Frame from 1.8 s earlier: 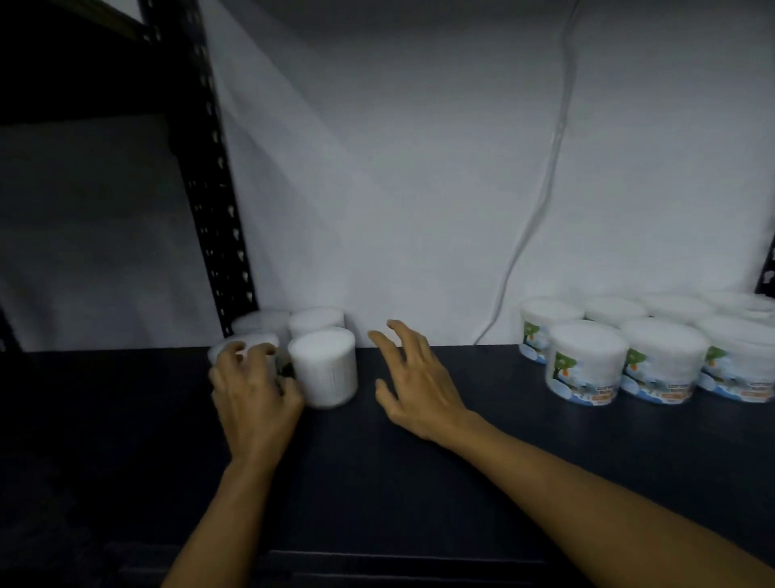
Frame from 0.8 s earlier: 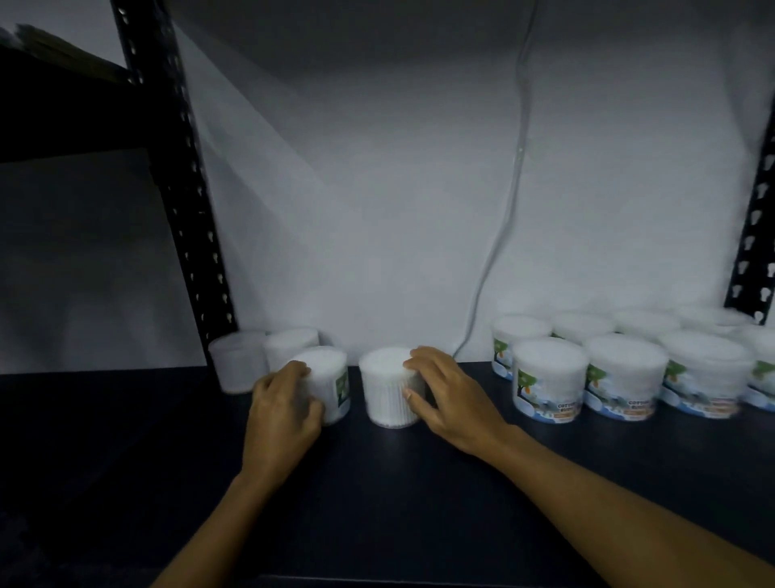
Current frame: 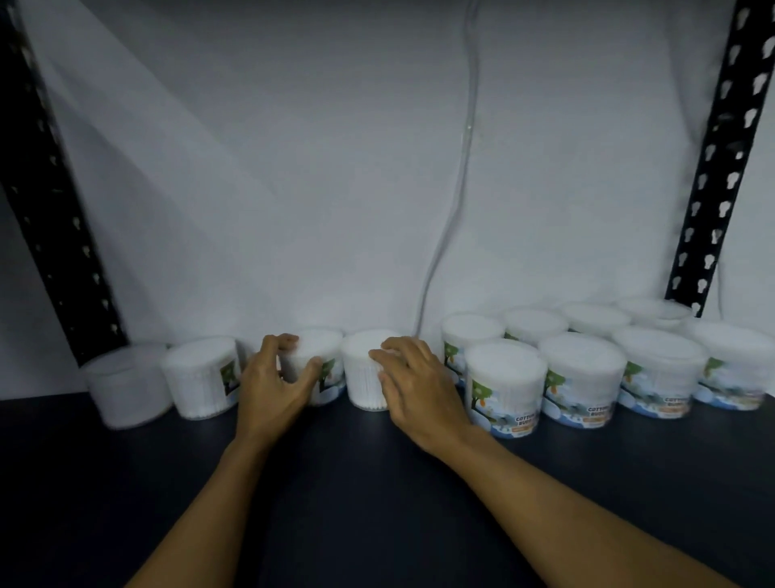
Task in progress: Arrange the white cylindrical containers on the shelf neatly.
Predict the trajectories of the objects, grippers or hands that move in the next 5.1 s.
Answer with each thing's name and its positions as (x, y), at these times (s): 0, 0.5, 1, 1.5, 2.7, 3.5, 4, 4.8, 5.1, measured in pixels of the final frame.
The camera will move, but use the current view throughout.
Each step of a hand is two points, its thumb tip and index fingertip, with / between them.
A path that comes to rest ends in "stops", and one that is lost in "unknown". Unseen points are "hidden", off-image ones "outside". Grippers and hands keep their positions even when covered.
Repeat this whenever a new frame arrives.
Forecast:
white cotton bud tub: (314, 366) (306, 366) (319, 367) (332, 364) (326, 364) (332, 364) (334, 364) (340, 364) (344, 362)
white cotton bud tub: (374, 369) (370, 364) (381, 377) (391, 382) (384, 373) (389, 370) (392, 364) (402, 359) (404, 358)
left hand: (319, 359)/(300, 343) (302, 371)/(308, 354) (326, 370)/(321, 348) (311, 374)/(323, 348) (320, 372)/(317, 349) (324, 374)/(321, 351) (325, 375)/(324, 352) (335, 375)/(333, 352) (339, 371)/(336, 349)
right hand: (386, 375)/(375, 353) (379, 367)/(378, 346) (377, 348)/(395, 368) (398, 342)/(414, 365) (404, 379)/(367, 360) (383, 364)/(381, 349) (406, 385)/(398, 372) (426, 402)/(418, 382) (421, 406)/(417, 384)

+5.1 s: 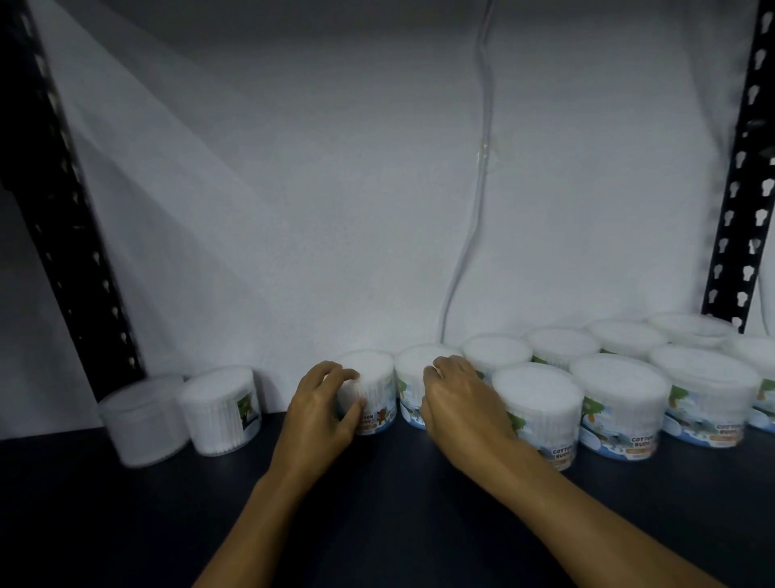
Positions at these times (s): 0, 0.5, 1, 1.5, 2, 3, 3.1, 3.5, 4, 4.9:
white cotton bud tub: (147, 419) (147, 419) (147, 419) (141, 413) (173, 443) (259, 519) (295, 505) (356, 487) (375, 450) (378, 443)
white cotton bud tub: (220, 410) (220, 410) (220, 410) (208, 412) (240, 445) (368, 528) (390, 528) (456, 498) (461, 462) (463, 447)
left hand: (360, 402)/(357, 378) (354, 394)/(343, 356) (238, 462)/(250, 428) (161, 455)/(145, 391) (172, 480)/(173, 426) (259, 561)/(236, 493) (303, 543)/(273, 487) (345, 521)/(341, 454) (378, 471)/(352, 415) (380, 473)/(346, 408)
right hand: (448, 437)/(443, 414) (426, 403)/(425, 374) (338, 465)/(324, 434) (227, 441)/(219, 378) (241, 465)/(242, 425) (418, 546)/(405, 491) (428, 540)/(427, 493) (483, 502)/(479, 472) (476, 463)/(461, 433) (488, 460)/(474, 424)

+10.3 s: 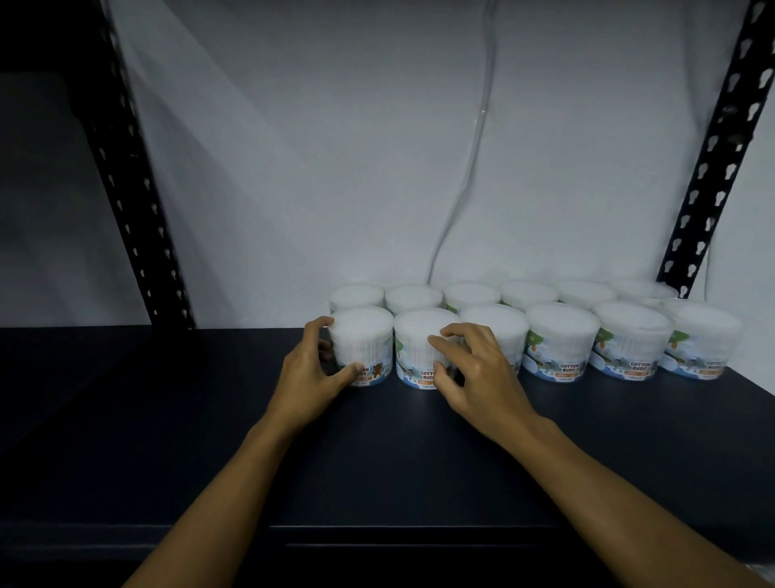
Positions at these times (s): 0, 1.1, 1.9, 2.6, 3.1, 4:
white cotton bud tub: (559, 343) (566, 349) (567, 349) (568, 347) (579, 345) (578, 344)
white cotton bud tub: (700, 341) (700, 341) (700, 341) (700, 341) (705, 331) (684, 339)
left hand: (360, 366)/(335, 318) (445, 325)/(440, 309) (459, 332)/(455, 327) (499, 337)/(486, 331) (566, 328)/(561, 314) (578, 337)/(569, 331)
right hand: (437, 366)/(433, 337) (534, 323)/(526, 306) (534, 336)/(526, 325) (560, 336)/(564, 345) (674, 338)/(649, 333) (744, 345)/(713, 323)

